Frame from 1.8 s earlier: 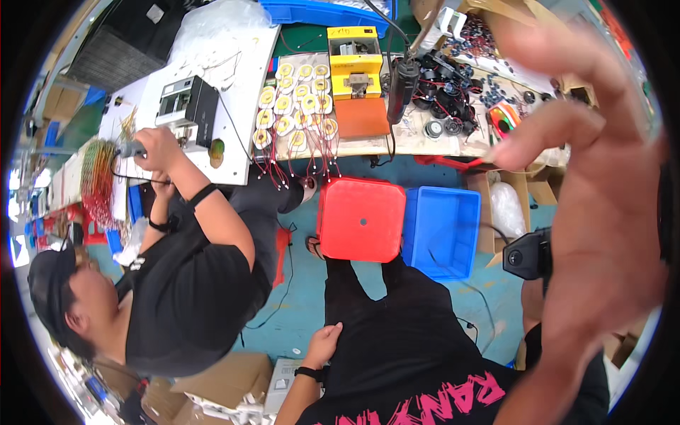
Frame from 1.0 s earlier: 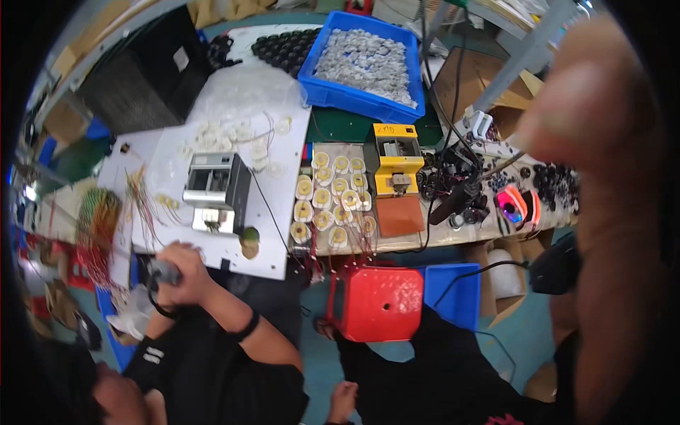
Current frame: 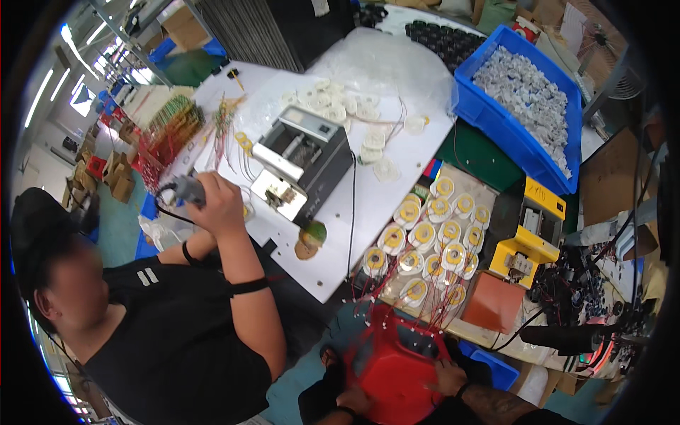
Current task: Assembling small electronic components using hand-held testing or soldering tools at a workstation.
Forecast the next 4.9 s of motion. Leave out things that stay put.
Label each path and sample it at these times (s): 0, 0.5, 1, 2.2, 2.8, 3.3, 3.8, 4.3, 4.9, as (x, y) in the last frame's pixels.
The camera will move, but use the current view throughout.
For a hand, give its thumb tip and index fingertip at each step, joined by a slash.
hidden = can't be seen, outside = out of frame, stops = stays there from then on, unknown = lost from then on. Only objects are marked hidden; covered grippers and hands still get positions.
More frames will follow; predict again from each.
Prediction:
red plastic stool: (397, 374) (393, 384) (397, 384) (390, 385) (397, 390) (413, 354) stops
bunch of white wired LED discs: hidden hidden hidden hidden hidden hidden hidden (410, 187) (385, 175)
left hand: (377, 397)/(352, 387) (377, 380)/(363, 368) (380, 382)/(370, 365) (377, 378)/(371, 360) (384, 393)/(358, 379) (400, 358)/(382, 348) (459, 268)/(460, 230) (460, 257)/(463, 234) (414, 215)/(410, 195)
right hand: (423, 387)/(437, 361) (420, 394)/(422, 366) (420, 397)/(424, 375) (416, 391)/(432, 370) (415, 381)/(426, 362) (448, 355)/(451, 339) (475, 342)/(478, 337) (472, 340)/(474, 336) (470, 337)/(473, 333)

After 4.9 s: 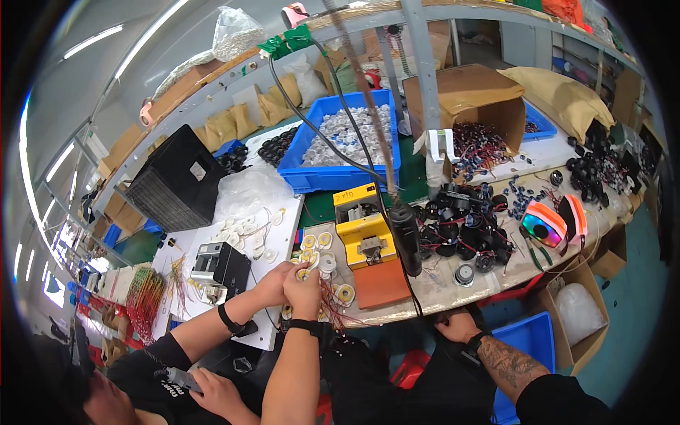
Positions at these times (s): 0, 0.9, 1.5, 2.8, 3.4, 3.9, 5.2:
bunch of white wired LED discs: (308, 263) (276, 206) (230, 182) (529, 358) stops
bunch of white wired LED discs: hidden hidden hidden hidden (335, 283) (339, 269) (307, 250)
left hand: (304, 270)/(295, 260) (269, 222)/(270, 215) (229, 192)/(234, 183) (453, 345)/(455, 336) (348, 300)/(334, 273) (346, 282)/(345, 270) (321, 244)/(312, 244)
right hand: (438, 326)/(440, 321) (444, 359)/(445, 356) (444, 355)/(447, 353) (493, 400)/(487, 401) (505, 387)/(497, 386) stops

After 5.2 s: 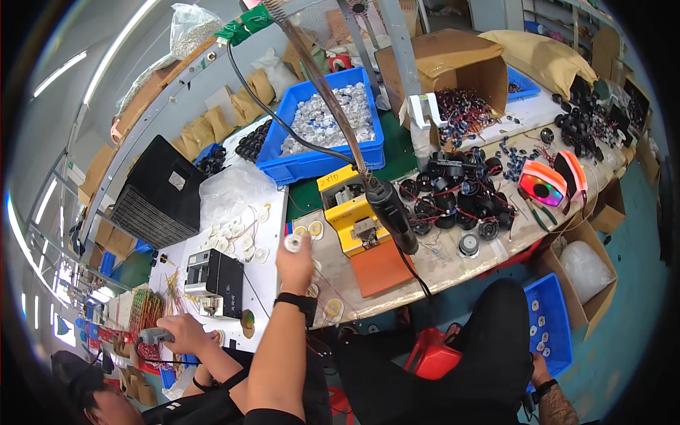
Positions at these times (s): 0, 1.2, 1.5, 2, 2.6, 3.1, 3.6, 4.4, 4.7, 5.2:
bunch of white wired LED discs: (294, 244) (561, 315) (576, 331) (542, 349) hidden hidden hidden hidden hidden hidden
white and yellow wired LED disc: hidden hidden hidden hidden hidden (299, 253) (299, 249) (270, 236) (355, 296) (553, 332)
left hand: (309, 236)/(300, 237) (566, 319)/(562, 305) (578, 335)/(581, 304) (147, 320)/(150, 312) (331, 329)/(335, 309) (301, 268)/(293, 268) (302, 260)/(298, 258) (259, 242)/(259, 243) (380, 337)/(381, 331) (401, 321)/(391, 302)
right hand: (523, 358)/(519, 360) (575, 318)/(551, 305) (590, 322)/(577, 316) (556, 347)/(558, 353) (547, 193)/(545, 160) (525, 269)/(530, 238) (510, 314)/(516, 288) (501, 313)/(504, 292) (466, 326)/(459, 306) (552, 309)/(545, 313)

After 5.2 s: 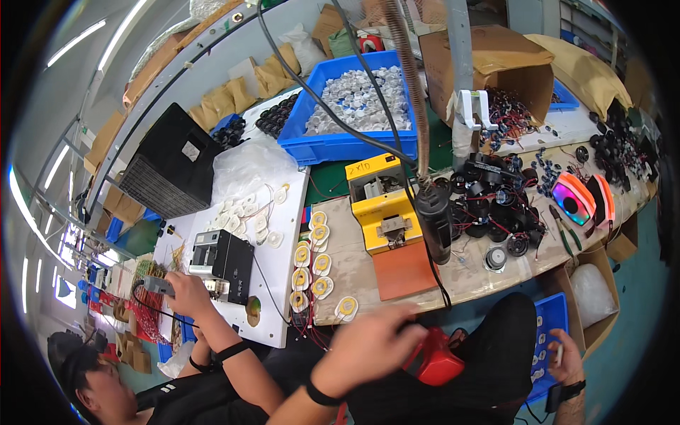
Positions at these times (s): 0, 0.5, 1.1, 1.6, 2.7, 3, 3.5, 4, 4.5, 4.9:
white and yellow wired LED disc: (319, 220) (319, 220) (289, 227) (252, 236) (587, 329) hidden hidden hidden hidden hidden
white and yellow wired LED disc: hidden hidden hidden hidden (299, 280) (301, 278) (311, 259) (290, 246) (311, 264) (306, 250)
left hand: (420, 332)/(412, 309) (319, 225)/(312, 229) (305, 213)/(298, 211) (260, 228)/(251, 221) (327, 310)/(325, 310) (315, 277)/(312, 278) (305, 268)/(303, 275) (286, 257)/(283, 260) (298, 262)/(295, 261) (290, 253)/(289, 254)
right hand: (562, 332)/(555, 334) (571, 377)/(580, 368) (533, 387)/(539, 379) (547, 339)/(549, 336) (578, 340)/(572, 345) (575, 373)/(586, 368) (527, 380)/(530, 373) (527, 387)/(529, 381) (530, 386)/(529, 384) (529, 382)/(528, 383)

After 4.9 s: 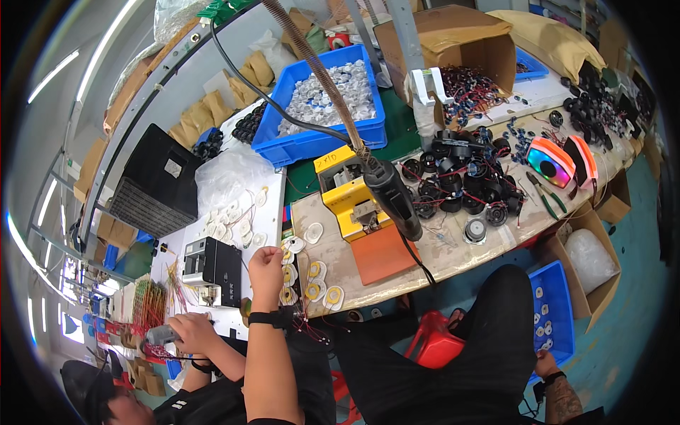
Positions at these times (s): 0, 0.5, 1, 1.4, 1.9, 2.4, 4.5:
white and yellow wired LED disc: (294, 244) (300, 240) (259, 227) (228, 238) (464, 299) (604, 286) hidden
left hand: (279, 249)/(279, 250) (309, 261)/(306, 266) (243, 228)/(246, 232) (215, 227)/(220, 227) (474, 342)/(473, 334) (394, 308)/(392, 301) (368, 346)/(365, 345)
right hand: (535, 356)/(535, 358) (535, 360)/(535, 359) (556, 310)/(557, 307) (535, 287)/(535, 281) (495, 292)/(469, 285) (600, 284)/(595, 287) (567, 337)/(569, 330)

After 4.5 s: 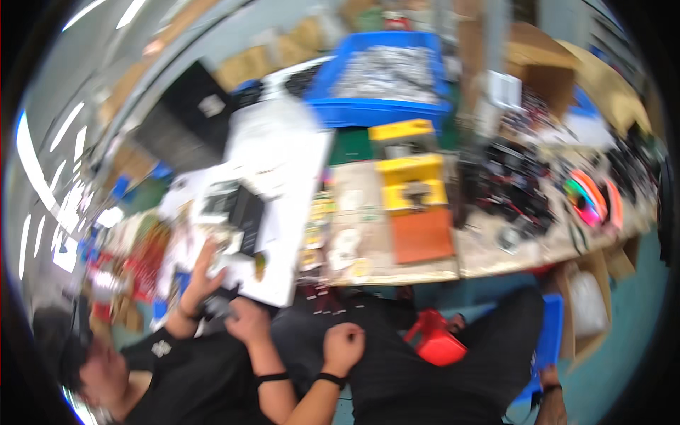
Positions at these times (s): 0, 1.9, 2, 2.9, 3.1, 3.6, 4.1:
left hand: (364, 330)/(361, 329) (355, 304)/(350, 299) (356, 305)/(350, 301) (363, 306)/(357, 305) (363, 304)/(356, 304) stops
right hand: (547, 369)/(550, 362) (235, 210)/(230, 184) (234, 212)/(229, 186) (496, 333)/(502, 328) (495, 320)/(502, 317) (266, 219)/(245, 200) (251, 196)/(233, 190)

